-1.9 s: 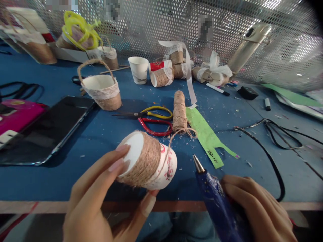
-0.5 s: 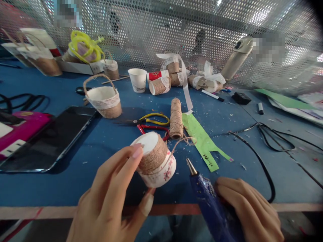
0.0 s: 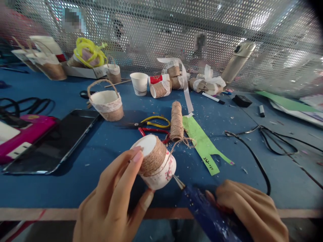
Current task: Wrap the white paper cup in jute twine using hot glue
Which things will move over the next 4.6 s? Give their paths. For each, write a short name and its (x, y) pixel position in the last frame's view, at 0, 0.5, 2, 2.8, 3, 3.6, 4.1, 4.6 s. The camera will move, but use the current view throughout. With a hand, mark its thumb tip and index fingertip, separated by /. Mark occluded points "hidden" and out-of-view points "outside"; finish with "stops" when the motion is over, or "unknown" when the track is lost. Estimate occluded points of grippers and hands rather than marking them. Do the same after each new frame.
blue hot glue gun: (212, 216) (210, 215) (213, 215) (216, 213) (217, 213) (214, 214) (220, 213) (222, 213)
left hand: (139, 180)/(136, 157) (140, 180)/(132, 155) (142, 179)/(129, 153) (138, 177)/(128, 152) (141, 179)/(127, 154) (139, 177)/(129, 153) (139, 179)/(125, 155) (140, 178)/(125, 152)
right hand: (214, 198)/(224, 222) (213, 189)/(228, 224) (206, 180)/(219, 209) (211, 179)/(219, 206) (210, 181)/(220, 206) (209, 178)/(214, 203) (210, 183)/(224, 208) (212, 185)/(226, 211)

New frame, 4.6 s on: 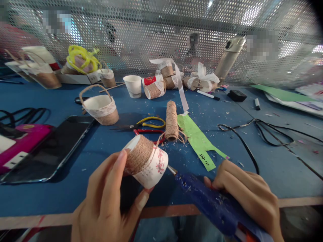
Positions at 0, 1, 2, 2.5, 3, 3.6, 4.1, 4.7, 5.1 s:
blue hot glue gun: (218, 208) (223, 204) (214, 206) (213, 206) (212, 207) stops
left hand: (137, 179)/(118, 155) (139, 180)/(118, 156) (139, 181)/(120, 155) (138, 181)/(118, 157) (138, 180)/(118, 156) (138, 181)/(117, 158) (139, 182)/(118, 160) stops
right hand: (208, 181)/(222, 205) (215, 183)/(221, 195) (204, 182)/(217, 203) (204, 178)/(215, 200) (203, 177)/(213, 198) (203, 176)/(215, 200) (203, 179)/(214, 202) (202, 180)/(213, 200) (201, 178)/(212, 198)

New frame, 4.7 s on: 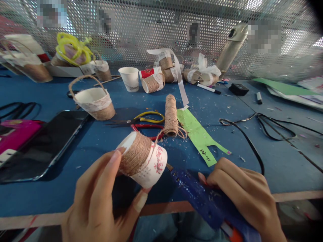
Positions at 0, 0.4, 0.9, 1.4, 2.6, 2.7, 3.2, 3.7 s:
left hand: (137, 180)/(110, 157) (137, 180)/(111, 159) (138, 178)/(113, 156) (138, 179)/(112, 157) (137, 180)/(110, 157) (136, 180)/(110, 158) (133, 187)/(108, 163) (132, 185)/(100, 166)
right hand: (202, 176)/(214, 196) (202, 174)/(213, 194) (201, 174)/(212, 192) (199, 178)/(212, 195) (200, 173)/(210, 194) (199, 173)/(210, 193) (203, 173)/(208, 190) (200, 176)/(207, 192)

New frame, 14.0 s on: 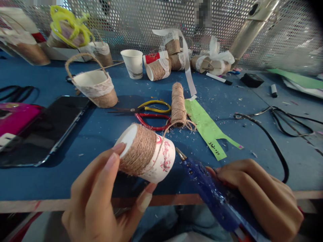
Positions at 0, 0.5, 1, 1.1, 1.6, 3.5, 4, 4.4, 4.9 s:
white floral paper cup half wrapped in twine: hidden (147, 154) (147, 154) (147, 153) (147, 153) (146, 152) (148, 150) (156, 152) (156, 151)
right hand: (219, 173)/(220, 191) (233, 186)/(221, 191) (234, 187)/(216, 188) (236, 188)/(216, 187) (231, 194)/(216, 185) unknown

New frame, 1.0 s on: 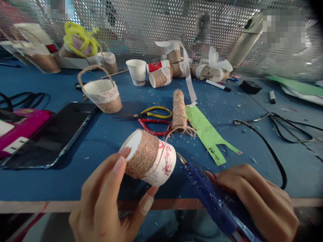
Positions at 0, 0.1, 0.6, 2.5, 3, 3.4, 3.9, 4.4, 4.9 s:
white floral paper cup half wrapped in twine: (149, 158) (149, 158) (149, 157) (148, 156) (150, 154) (158, 156) stops
blue hot glue gun: (217, 202) (217, 202) (216, 201) hidden hidden hidden (215, 201) (208, 204) (206, 203)
left hand: (144, 180)/(115, 162) (144, 180)/(116, 161) (140, 178)/(117, 159) (139, 177)/(114, 156) (142, 176)/(120, 146) (145, 177)/(136, 155) (146, 175)/(139, 156) (145, 172)/(141, 156) (144, 174)/(142, 156)
right hand: (233, 192)/(217, 193) (235, 193)/(216, 192) (230, 198)/(216, 190) unknown

